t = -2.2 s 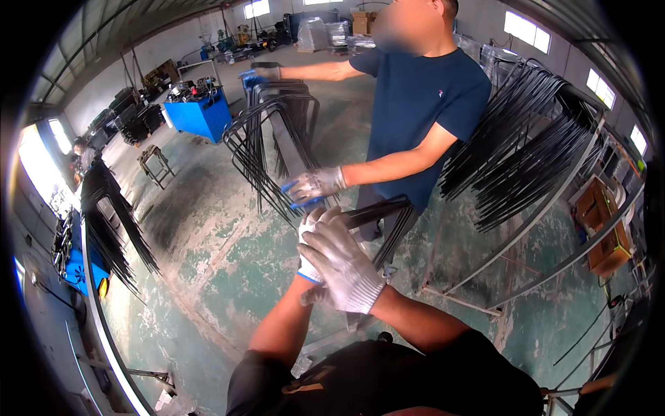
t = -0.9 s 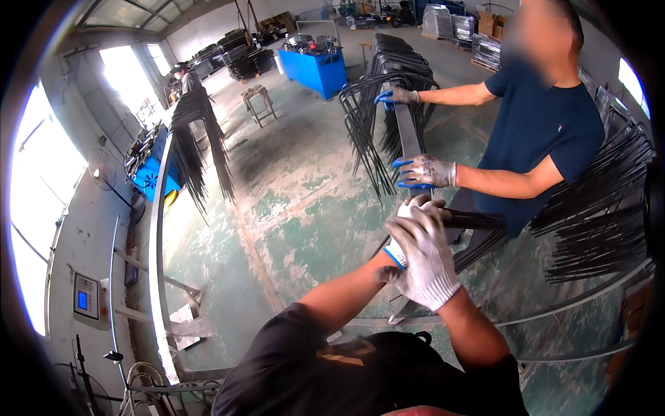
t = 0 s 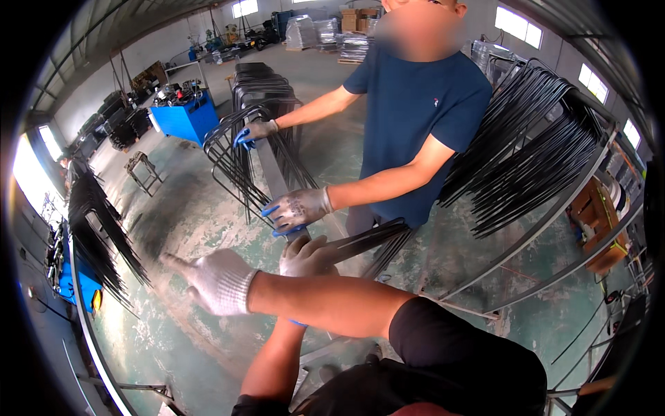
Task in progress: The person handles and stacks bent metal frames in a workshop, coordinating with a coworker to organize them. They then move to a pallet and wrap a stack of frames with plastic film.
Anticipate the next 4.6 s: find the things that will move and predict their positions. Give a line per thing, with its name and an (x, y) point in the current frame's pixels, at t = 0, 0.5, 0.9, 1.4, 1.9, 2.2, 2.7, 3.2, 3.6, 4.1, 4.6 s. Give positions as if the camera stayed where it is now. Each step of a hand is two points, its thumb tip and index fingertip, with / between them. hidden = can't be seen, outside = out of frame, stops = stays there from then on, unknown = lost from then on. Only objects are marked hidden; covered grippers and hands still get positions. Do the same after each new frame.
right hand: (201, 292)/(170, 250) (204, 301)/(177, 256) (207, 297)/(181, 255) (207, 296)/(180, 253) (211, 297)/(184, 253) (214, 297)/(187, 252) (210, 293)/(189, 254) (224, 292)/(207, 264) (224, 290)/(209, 262) (224, 290)/(211, 263) (227, 291)/(217, 264)

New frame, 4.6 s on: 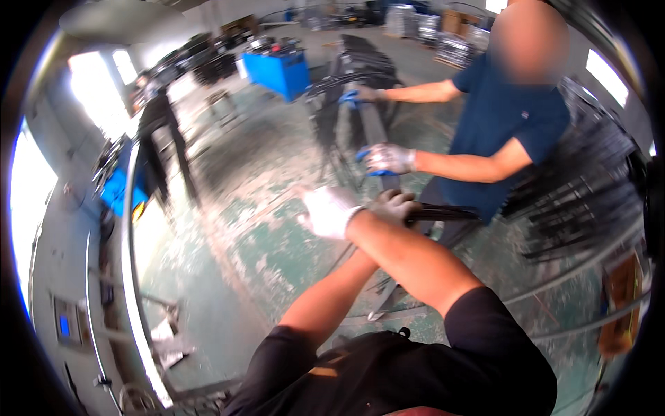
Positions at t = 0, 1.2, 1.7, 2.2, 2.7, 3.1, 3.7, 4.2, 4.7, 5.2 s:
left hand: (414, 223)/(419, 206) (421, 216)/(422, 201) (406, 219)/(404, 205) (400, 218)/(408, 203) (404, 204)/(403, 196) (408, 190)/(408, 186) (406, 261)/(416, 253) (404, 254)/(407, 241) outside outside
right hand: (303, 217)/(300, 191) (357, 232)/(360, 213) (345, 248)/(345, 228) (371, 277)/(377, 239) (389, 364)/(401, 353) (412, 402)/(422, 394) (420, 415)/(428, 406) outside unknown

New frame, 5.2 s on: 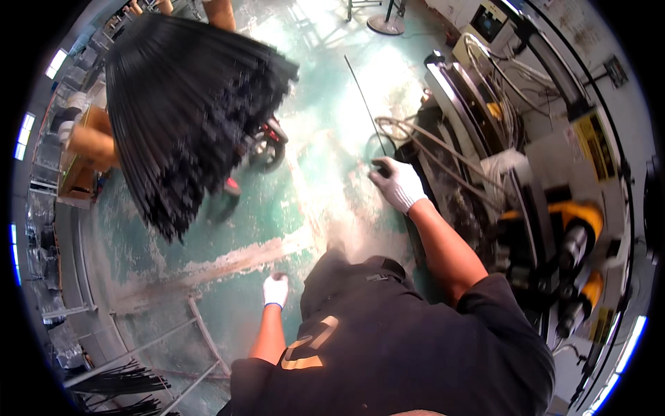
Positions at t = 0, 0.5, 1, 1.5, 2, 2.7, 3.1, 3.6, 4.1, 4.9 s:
left hand: (285, 278)/(286, 277) (319, 223)/(319, 226) (317, 124)/(319, 127) (274, 52)/(275, 55) outside outside outside stops
right hand: (371, 174)/(376, 162) (360, 83)/(362, 82) (319, 9)/(319, 10) outside outside outside outside stops

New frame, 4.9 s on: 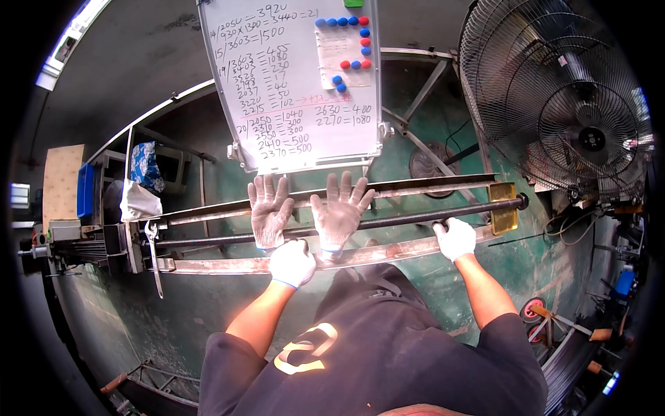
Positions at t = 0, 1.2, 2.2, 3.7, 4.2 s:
left hand: (307, 252)/(303, 253) (306, 251)/(303, 253) (306, 251)/(303, 252) (289, 243)/(287, 241) (388, 277)/(394, 272)
right hand: (437, 225)/(445, 229) (436, 224)/(445, 229) (436, 223)/(445, 228) (427, 217)/(432, 220) unknown

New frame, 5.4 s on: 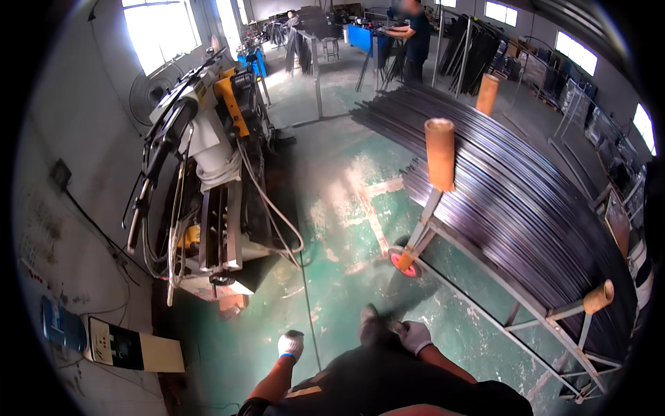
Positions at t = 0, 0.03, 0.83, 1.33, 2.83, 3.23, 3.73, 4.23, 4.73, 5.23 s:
left hand: (301, 341)/(303, 341) (301, 335)/(303, 335) (309, 162)/(310, 166) (326, 121)/(329, 123) (342, 82)/(343, 84) (341, 79)/(342, 81) (344, 87)/(344, 89) (345, 90)/(343, 93) (350, 81)/(349, 84) (347, 89)/(346, 91)
right hand: (395, 327)/(402, 334) (392, 314)/(399, 320) (383, 213)/(387, 224) (358, 192)/(358, 203) (367, 77)/(368, 82) (358, 57)/(360, 59) (369, 55)/(371, 56) (376, 42)/(377, 40) stops

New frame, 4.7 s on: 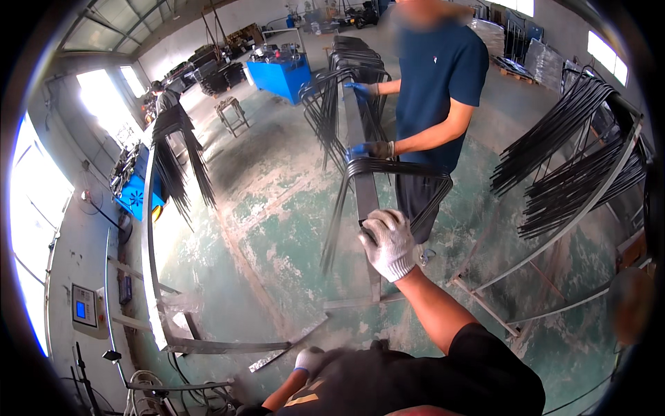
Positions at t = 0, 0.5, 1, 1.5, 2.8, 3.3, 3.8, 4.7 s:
left hand: (326, 355)/(325, 354) (318, 337)/(315, 335) (286, 328)/(287, 329) (287, 325)/(289, 327) (292, 282)/(292, 284) (273, 272)/(274, 275) (279, 286)/(279, 288) (283, 287)/(281, 288)
right hand: (365, 234)/(368, 224) (364, 225)/(371, 225) (366, 215)/(374, 223) (373, 211)/(378, 224) (375, 211)/(376, 220) (381, 208)/(381, 221) stops

